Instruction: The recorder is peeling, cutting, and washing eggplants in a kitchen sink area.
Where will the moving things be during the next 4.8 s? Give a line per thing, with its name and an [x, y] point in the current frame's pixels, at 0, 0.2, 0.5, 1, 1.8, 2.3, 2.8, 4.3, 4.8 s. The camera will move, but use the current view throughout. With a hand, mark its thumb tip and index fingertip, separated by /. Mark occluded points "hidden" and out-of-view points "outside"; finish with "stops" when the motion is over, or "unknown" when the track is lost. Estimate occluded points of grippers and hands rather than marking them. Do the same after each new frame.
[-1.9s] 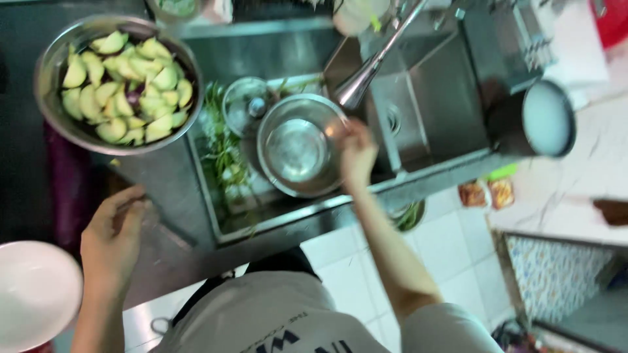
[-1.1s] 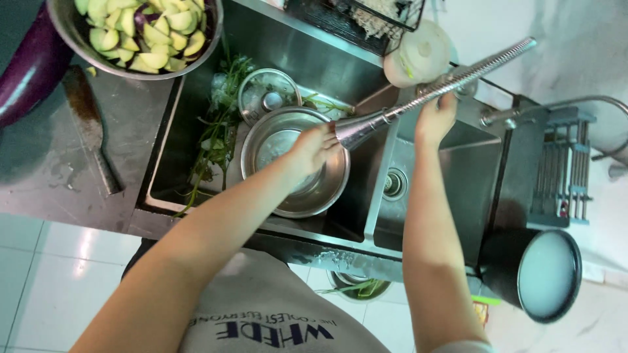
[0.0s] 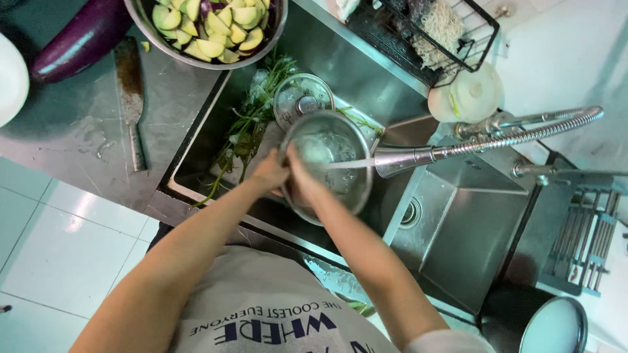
deep steel pot: [326, 167] [319, 165] [302, 134] [337, 108] [324, 177] [323, 165] stops
glass pot lid: [304, 102] [304, 102] [304, 102] [304, 102] [304, 102] [310, 91] [306, 78] [285, 101] [283, 92]
flexible chrome faucet sprayer: [402, 159] [402, 159] [402, 159] [402, 159] [402, 159] [402, 159] [402, 159] [392, 83] [388, 84]
left hand: [291, 170]/[279, 156] [279, 160]/[269, 140] [304, 149]/[307, 120] [332, 142]/[376, 126] [271, 174]/[261, 147] [261, 132]/[257, 120] [238, 140]/[237, 130] [276, 110]/[263, 110] [275, 113]/[264, 115]
right hand: [314, 179]/[299, 170] [321, 202]/[321, 186] [361, 165]/[369, 146] [338, 177]/[334, 174] [339, 169]/[342, 164] [303, 107]/[311, 95] [297, 91]/[318, 74] [361, 103]/[379, 79] [354, 110]/[383, 88]

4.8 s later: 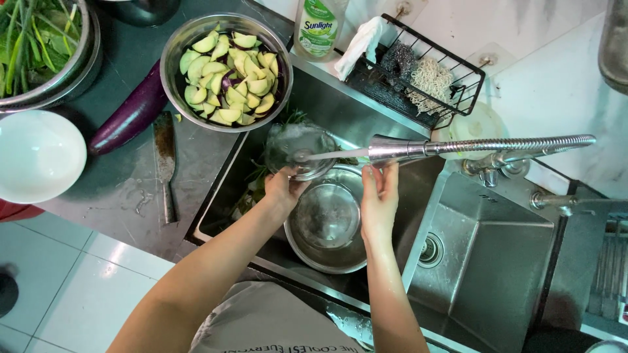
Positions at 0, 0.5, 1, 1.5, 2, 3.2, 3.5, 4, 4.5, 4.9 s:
steel mixing bowl: [227, 72] [227, 72] [227, 72] [227, 72] [227, 72] [257, 101] [302, 153] [368, 181] [357, 198] [355, 220]
glass pot lid: [300, 152] [308, 158] [354, 166] [427, 193] [379, 160] [379, 166] stops
flexible chrome faucet sprayer: [394, 149] [394, 157] [394, 157] [394, 157] [394, 157] [418, 207] [410, 205] [418, 205] [406, 198] [401, 191]
pile of eggplant slices: [229, 77] [229, 77] [229, 77] [229, 77] [229, 77] [245, 99] [287, 151] [337, 216] stops
left hand: [293, 171]/[283, 172] [311, 157]/[293, 154] [318, 157]/[324, 157] [331, 151]/[341, 150] [323, 150]/[325, 148] [238, 152]/[229, 130] [262, 182]/[262, 161] [308, 204]/[319, 160] [304, 214]/[308, 168] [315, 232]/[319, 229]
right hand: [365, 172]/[390, 152] [340, 187]/[364, 161] [372, 176]/[373, 170] [427, 215]/[431, 211] [407, 159]/[407, 151] [413, 204]/[423, 191] [411, 202]/[424, 187] [416, 203]/[430, 188] [399, 206]/[415, 190] [393, 202]/[407, 182]

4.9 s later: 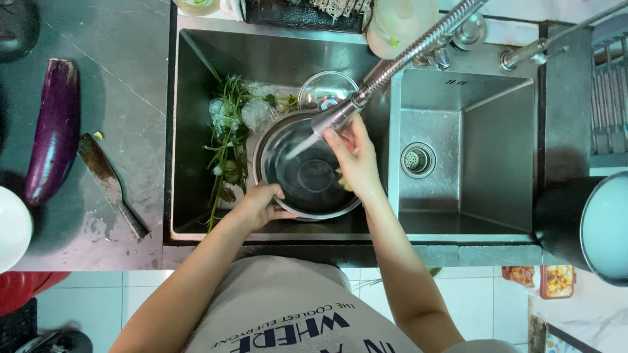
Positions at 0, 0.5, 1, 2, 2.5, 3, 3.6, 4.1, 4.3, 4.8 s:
steel mixing bowl: [310, 167] [291, 130] [229, 112] [115, 18] stops
flexible chrome faucet sprayer: [338, 117] [341, 120] [354, 125] [334, 106] stops
pile of eggplant slices: [317, 170] [317, 170] [317, 170] [317, 170] [315, 158] [308, 160] [316, 165] [298, 153] stops
long purple eggplant: [54, 131] [54, 131] [54, 131] [54, 131] [54, 131] [54, 131] [54, 131] [60, 118] [66, 107] [102, 186]
left hand: [282, 194]/[290, 189] [254, 176]/[253, 127] [206, 161]/[172, 121] [145, 135]/[141, 125] [237, 198]/[238, 195] [256, 185]/[250, 183] [207, 181]/[207, 169] [92, 134]/[34, 106] [99, 123]/[54, 112] [100, 181]/[103, 180]
right hand: [329, 134]/[338, 104] [334, 136]/[341, 107] [346, 143]/[349, 129] [296, 139]/[315, 135] [314, 167]/[314, 143] [301, 183]/[299, 159] [321, 181]/[310, 162] [340, 125]/[348, 126] [359, 126]/[361, 121] [464, 48]/[461, 54]

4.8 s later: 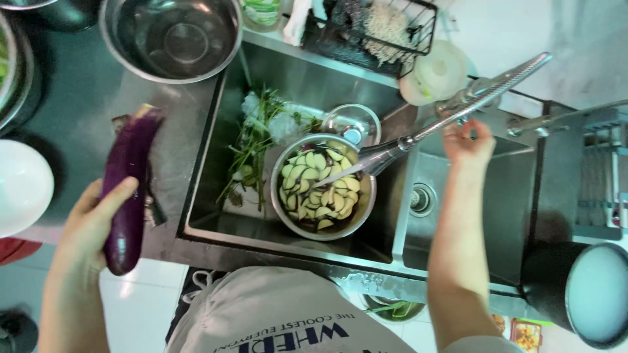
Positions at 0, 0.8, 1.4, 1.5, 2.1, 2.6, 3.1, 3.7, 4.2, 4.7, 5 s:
kitchen knife: [152, 206] [147, 180] [143, 159] [133, 152] [213, 148] [160, 214] [153, 220] [172, 244] [99, 242] [130, 249] [136, 233]
long purple eggplant: [129, 188] [138, 188] [99, 209] [86, 214] [151, 206] [165, 201] [159, 210] [163, 223] [137, 221] [133, 233] [100, 238]
left hand: [128, 184]/[126, 182] [137, 198]/[137, 181] [118, 223]/[110, 208] [123, 230]/[102, 207] [178, 219]/[152, 186] [179, 218]/[155, 179] [174, 222]/[153, 189] [176, 224]/[150, 201] [160, 219]/[134, 193] [146, 250]/[66, 221] [122, 260]/[75, 229]
right hand: [476, 121]/[473, 125] [486, 121]/[475, 118] [157, 197]/[160, 164] [142, 198]/[138, 156] [232, 177]/[221, 155] [214, 221]/[191, 193] [208, 229]/[187, 204] [205, 247]/[189, 220] [153, 250]/[139, 213] [160, 246]/[149, 218] [172, 236]/[160, 218]

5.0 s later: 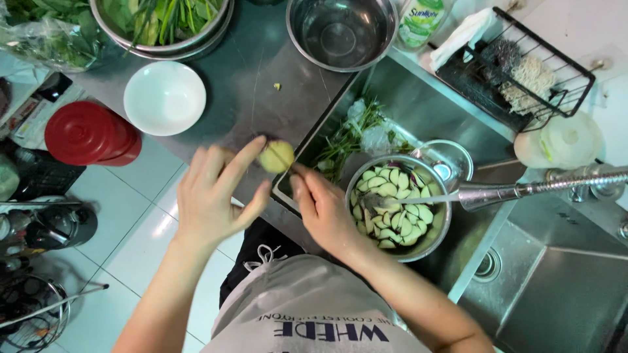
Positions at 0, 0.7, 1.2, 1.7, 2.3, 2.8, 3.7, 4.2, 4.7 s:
kitchen knife: [286, 167] [259, 131] [260, 145] [269, 155] [291, 167] [280, 154] [322, 143] [387, 154] [399, 200]
long purple eggplant: [274, 156] [262, 135] [259, 137] [260, 141] [279, 155] [249, 148] [285, 176] [336, 165] [350, 195]
left hand: [265, 183]/[260, 141] [276, 147]/[257, 107] [269, 146]/[254, 114] [270, 150]/[255, 119] [290, 165]/[279, 136] [251, 162]/[234, 131] [274, 224]/[273, 201] [340, 174]/[339, 157] [366, 181]/[364, 189]
right hand: [296, 184]/[294, 164] [281, 163]/[296, 170] [280, 166]/[291, 164] [301, 178]/[301, 172] [308, 180]/[308, 173] [296, 172]/[303, 169] [308, 157]/[311, 162] [371, 181]/[367, 174] [395, 223]/[402, 208]

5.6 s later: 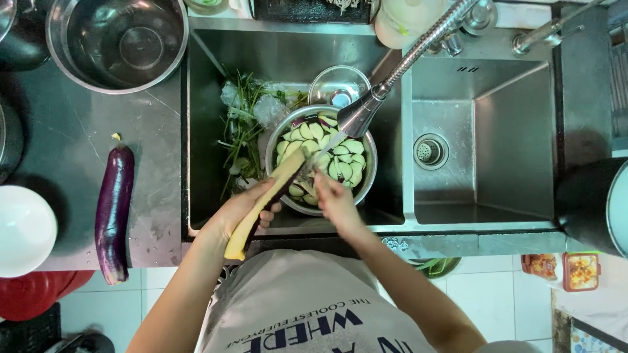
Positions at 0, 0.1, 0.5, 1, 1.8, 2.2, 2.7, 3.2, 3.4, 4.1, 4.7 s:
kitchen knife: [311, 165] [317, 164] [297, 176] [293, 167] [413, 195] [444, 82] [499, 51] [297, 163] [296, 161] [309, 159] [295, 163]
long purple eggplant: [265, 201] [266, 205] [258, 195] [255, 206] [232, 187] [248, 184] [259, 175] [260, 186] [261, 186] [267, 192] [260, 189]
left hand: [268, 180]/[277, 188] [270, 183]/[280, 192] [262, 174]/[269, 183] [260, 184]/[268, 192] [232, 164]/[245, 164] [276, 166]/[261, 153] [278, 165]/[272, 150] [288, 173]/[269, 149] [284, 179]/[267, 150] [283, 195]/[278, 163] [285, 177]/[269, 151]
right hand: [319, 178]/[312, 176] [320, 166]/[314, 167] [307, 192]/[302, 184] [296, 170]/[291, 172] [394, 146]/[383, 151] [445, 71]/[442, 66] [475, 55]/[483, 41] [311, 186]/[310, 169] [313, 186]/[309, 174] [307, 157]/[301, 155] [305, 184]/[305, 172]

